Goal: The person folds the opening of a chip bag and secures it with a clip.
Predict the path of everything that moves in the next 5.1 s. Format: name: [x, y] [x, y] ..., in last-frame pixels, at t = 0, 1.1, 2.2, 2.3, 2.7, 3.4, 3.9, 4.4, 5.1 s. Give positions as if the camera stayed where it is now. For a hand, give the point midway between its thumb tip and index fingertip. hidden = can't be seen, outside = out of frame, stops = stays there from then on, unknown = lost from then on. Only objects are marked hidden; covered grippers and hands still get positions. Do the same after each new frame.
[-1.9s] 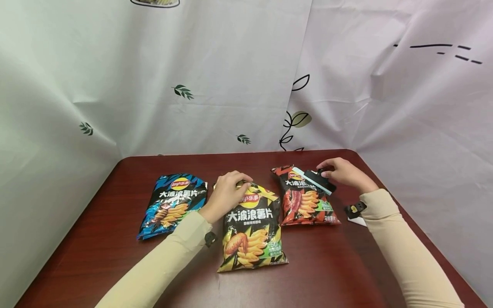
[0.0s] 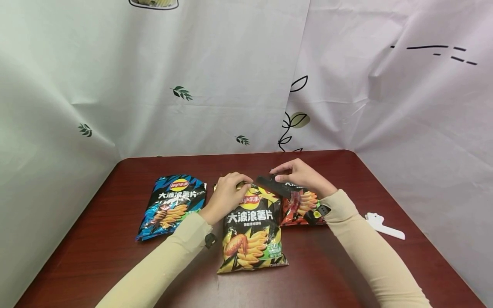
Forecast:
black bag clip: [273, 187] [270, 189] [265, 193] [265, 193] [264, 194] [263, 194] [263, 193] [261, 189] [260, 181]
yellow and black chip bag: [252, 229] [252, 230] [252, 230] [252, 230] [252, 230] [251, 231] [250, 228] [250, 224] [251, 214]
left hand: [249, 186] [249, 183] [247, 182] [247, 182] [247, 182] [246, 185] [246, 184] [245, 180] [236, 168]
right hand: [270, 177] [266, 180] [261, 185] [260, 185] [260, 185] [258, 186] [259, 185] [257, 180] [256, 172]

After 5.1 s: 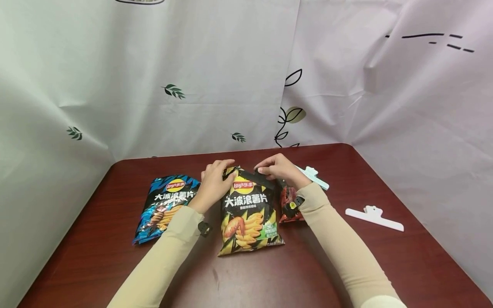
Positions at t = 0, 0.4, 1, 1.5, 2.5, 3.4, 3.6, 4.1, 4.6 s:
black bag clip: [257, 179] [256, 174] [254, 168] [251, 167] [248, 170] [247, 173] stops
yellow and black chip bag: [249, 212] [248, 208] [245, 199] stops
left hand: [232, 167] [222, 165] [212, 165] [212, 165] [217, 173] [217, 176] [214, 175] [198, 171] [177, 173]
right hand: [253, 170] [252, 165] [250, 160] [248, 159] [247, 163] [247, 166] [245, 163] [239, 152] [222, 155]

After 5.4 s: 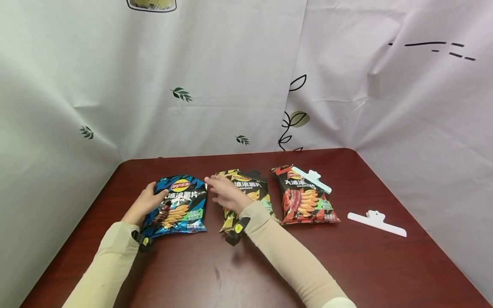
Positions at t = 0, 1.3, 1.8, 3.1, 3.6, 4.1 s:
blue and black chip bag: [176, 205] [176, 206] [175, 206] [175, 201] [177, 195] [184, 187]
left hand: [153, 187] [150, 201] [148, 201] [145, 193] [147, 184] [155, 175]
right hand: [203, 178] [195, 199] [194, 201] [195, 196] [199, 188] [211, 177]

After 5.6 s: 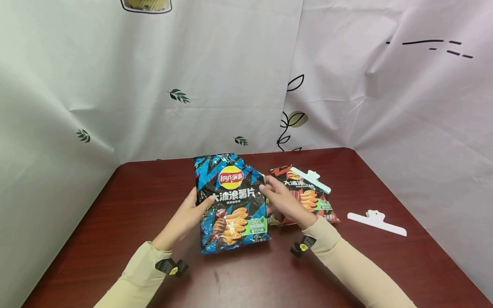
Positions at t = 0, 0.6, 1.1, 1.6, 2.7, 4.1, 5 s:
blue and black chip bag: [232, 204] [237, 211] [238, 214] [238, 213] [237, 216] [236, 220] [238, 224]
left hand: [205, 188] [208, 193] [205, 187] [202, 172] [224, 170] [229, 173] [227, 181]
right hand: [255, 187] [260, 196] [262, 198] [262, 194] [260, 195] [257, 196] [259, 201]

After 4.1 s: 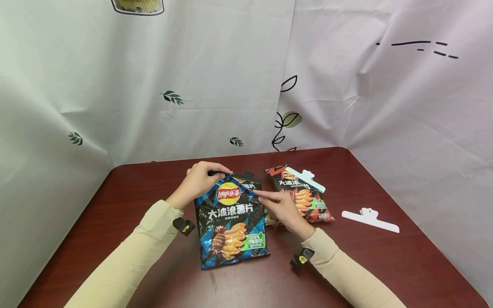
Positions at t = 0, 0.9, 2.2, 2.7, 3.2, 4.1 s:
left hand: [224, 174] [222, 182] stops
right hand: [252, 197] [254, 201] [254, 206] [258, 202] [277, 194] [320, 190]

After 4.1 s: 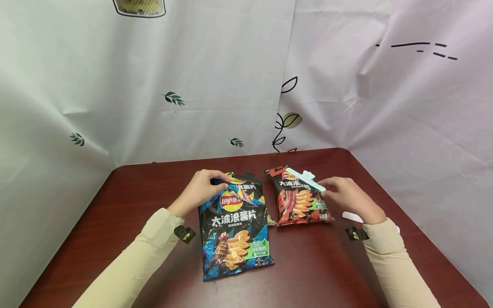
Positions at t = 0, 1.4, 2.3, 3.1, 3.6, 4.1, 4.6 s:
white bag clip: [357, 218] [357, 218] [367, 219] [368, 221] [368, 221] [366, 220] [362, 212]
right hand: [320, 191] [359, 209] [363, 218] [365, 217] [367, 218] [366, 214] [362, 207]

